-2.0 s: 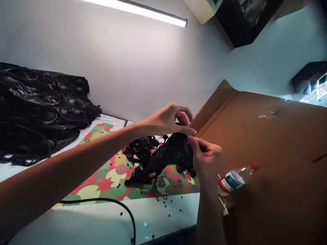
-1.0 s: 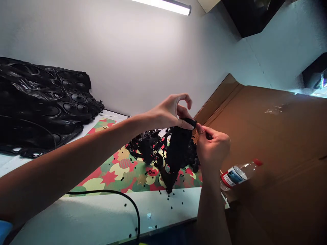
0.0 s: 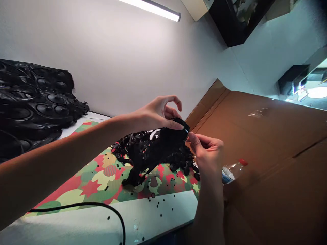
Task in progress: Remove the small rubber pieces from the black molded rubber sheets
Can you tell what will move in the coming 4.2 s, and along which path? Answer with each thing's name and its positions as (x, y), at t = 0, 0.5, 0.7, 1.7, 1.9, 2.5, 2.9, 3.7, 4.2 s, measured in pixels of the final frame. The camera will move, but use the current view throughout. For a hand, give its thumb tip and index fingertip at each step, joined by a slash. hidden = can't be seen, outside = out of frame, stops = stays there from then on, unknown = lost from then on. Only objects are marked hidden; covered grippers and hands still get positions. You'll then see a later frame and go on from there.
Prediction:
black perforated rubber sheet: (162, 148) (171, 154) (154, 150) (160, 151) (159, 155) (154, 159) (154, 158) (149, 157) (146, 158)
metal tweezers: (192, 135) (192, 131) (189, 129) (188, 137) (187, 137) (185, 143) (184, 144) (177, 147) (181, 156)
left hand: (186, 130)/(181, 112) (181, 134)/(180, 120) (183, 122)/(174, 114) (182, 132)/(176, 123) (183, 136)/(176, 126) (180, 136)/(173, 128) (179, 135)/(173, 129) (172, 129)/(168, 121) (169, 121)/(166, 115)
right hand: (189, 132)/(186, 141) (187, 123)/(184, 131) (186, 124)/(182, 133) (182, 133)/(182, 145) (183, 134)/(183, 146) (180, 141)/(178, 149) (179, 143)/(179, 151) (172, 141)/(174, 155) (179, 152)/(178, 157)

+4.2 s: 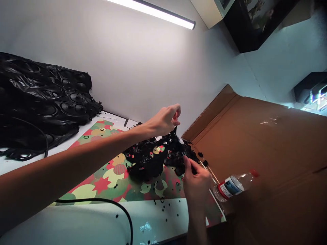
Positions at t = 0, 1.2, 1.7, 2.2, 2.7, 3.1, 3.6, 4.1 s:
black perforated rubber sheet: (153, 160) (164, 160) (163, 162) (166, 161) (147, 154) (146, 153) (148, 151) (154, 151)
metal tweezers: (188, 161) (189, 146) (186, 143) (206, 159) (198, 168) (206, 163) (196, 158) (183, 139)
left hand: (178, 125)/(175, 119) (185, 135)/(183, 130) (186, 136)/(184, 130) (179, 123)/(179, 121) (176, 121)/(175, 118) (177, 120)/(177, 117) (179, 120)/(180, 118) (186, 119)/(183, 113)
right hand: (187, 157)/(184, 162) (185, 146)/(191, 149) (182, 146)/(193, 151) (202, 156)/(200, 160) (193, 163)/(194, 172) (203, 157)/(204, 165) (193, 154)/(191, 159) (179, 140)/(177, 143)

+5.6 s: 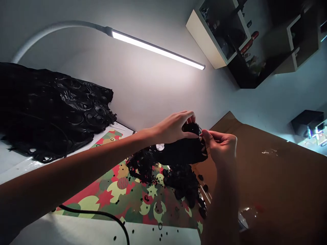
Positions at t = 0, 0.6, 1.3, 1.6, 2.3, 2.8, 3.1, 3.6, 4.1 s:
black perforated rubber sheet: (181, 147) (181, 150) (183, 153) (184, 156) (179, 159) (165, 157) (171, 161) (177, 160) (172, 159)
metal tweezers: (205, 134) (204, 142) (204, 141) (204, 141) (203, 146) (187, 147) (187, 140) (199, 144) (190, 147)
left hand: (198, 137)/(193, 126) (195, 142)/(190, 131) (195, 141)/(191, 133) (196, 142)/(191, 133) (195, 147)/(188, 138) (184, 158)/(176, 143) (188, 152)/(174, 139) (194, 135)/(187, 135) (192, 140)/(183, 134)
right hand: (201, 129)/(199, 134) (201, 139)/(198, 145) (203, 139)/(199, 143) (203, 139)/(199, 142) (200, 142)/(197, 147) (188, 144)/(187, 149) (189, 139)/(185, 146) (198, 142)/(192, 145) (188, 145)/(184, 152)

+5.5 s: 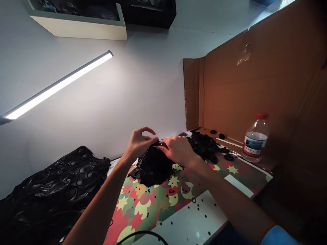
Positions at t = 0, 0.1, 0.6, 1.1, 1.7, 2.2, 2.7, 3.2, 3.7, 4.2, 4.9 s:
black perforated rubber sheet: (154, 163) (155, 164) (154, 164) (154, 161) (151, 159) (145, 155) (148, 166) (148, 160) (147, 156) (148, 155) (149, 160)
metal tweezers: (163, 144) (164, 144) (164, 143) (164, 143) (158, 150) (165, 142) (165, 143) (163, 143) (165, 140) (164, 142) (165, 143)
left hand: (160, 139)/(155, 136) (161, 140)/(155, 136) (161, 137)/(152, 132) (157, 130)/(144, 127) (148, 127)/(136, 125) (133, 122)/(124, 122) (146, 124)/(138, 124) (146, 126)/(139, 125) (133, 122)/(121, 120) (137, 121)/(122, 119) (149, 125)/(137, 122)
right hand: (157, 147)/(166, 149) (157, 148)/(166, 149) (158, 143)/(167, 150) (158, 142)/(165, 149) (155, 153)/(158, 153) (161, 142)/(163, 146) (160, 142)/(164, 143) (160, 143)/(167, 149) (162, 139)/(173, 151) (162, 141)/(164, 149) (161, 145)/(163, 143)

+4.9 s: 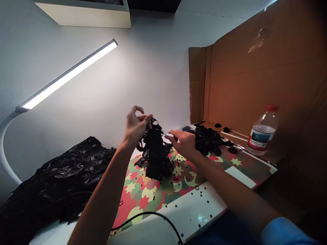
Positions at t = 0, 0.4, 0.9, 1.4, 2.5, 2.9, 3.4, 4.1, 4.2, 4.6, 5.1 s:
black perforated rubber sheet: (155, 150) (154, 150) (156, 146) (148, 140) (137, 172) (140, 169) (135, 155) (155, 138) (160, 135) (161, 136) (153, 136)
metal tweezers: (170, 135) (169, 135) (172, 132) (170, 132) (162, 136) (157, 137) (148, 125) (165, 109) (167, 110) (168, 107) (164, 108)
left hand: (154, 116)/(143, 113) (154, 116)/(144, 113) (152, 114)/(142, 113) (128, 106)/(115, 108) (143, 120)/(133, 119) (146, 119)/(138, 118) (136, 105)/(126, 106) (147, 104)/(147, 116) (158, 112)/(154, 117) (165, 115)/(159, 112) (161, 115)/(157, 113)
right hand: (166, 136)/(167, 134) (165, 136)/(168, 136) (170, 133)/(174, 140) (170, 131)/(173, 141) (161, 138)/(163, 142) (154, 137)/(164, 144) (139, 129)/(164, 129) (161, 109)/(182, 114) (162, 109)/(183, 114) (163, 106)/(181, 114) (159, 109)/(176, 116)

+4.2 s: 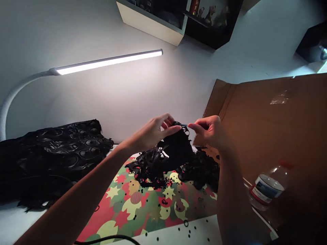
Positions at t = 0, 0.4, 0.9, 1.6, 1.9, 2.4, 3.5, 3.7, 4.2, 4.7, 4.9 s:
black perforated rubber sheet: (173, 148) (173, 149) (164, 145) (159, 149) (160, 152) (153, 145) (161, 150) (160, 152) (149, 166) (152, 152) (156, 151)
metal tweezers: (188, 126) (191, 124) (183, 123) (176, 125) (176, 126) (178, 126) (180, 128) (175, 131) (163, 139) (170, 132) (173, 129)
left hand: (181, 125)/(172, 127) (186, 131)/(180, 125) (180, 129)/(176, 125) (176, 132)/(170, 126) (175, 136)/(166, 123) (169, 129)/(161, 118) (173, 121)/(164, 130) (171, 122)/(155, 132) (160, 142)/(144, 141) (166, 122)/(151, 127) (170, 118)/(156, 126)
right hand: (186, 124)/(201, 136) (188, 122)/(199, 135) (180, 122)/(191, 134) (173, 123)/(182, 132) (171, 121)/(180, 132) (178, 123)/(185, 137) (175, 126)/(180, 134) (169, 129)/(178, 139) (154, 139)/(170, 148) (163, 130)/(176, 140) (167, 127)/(177, 137)

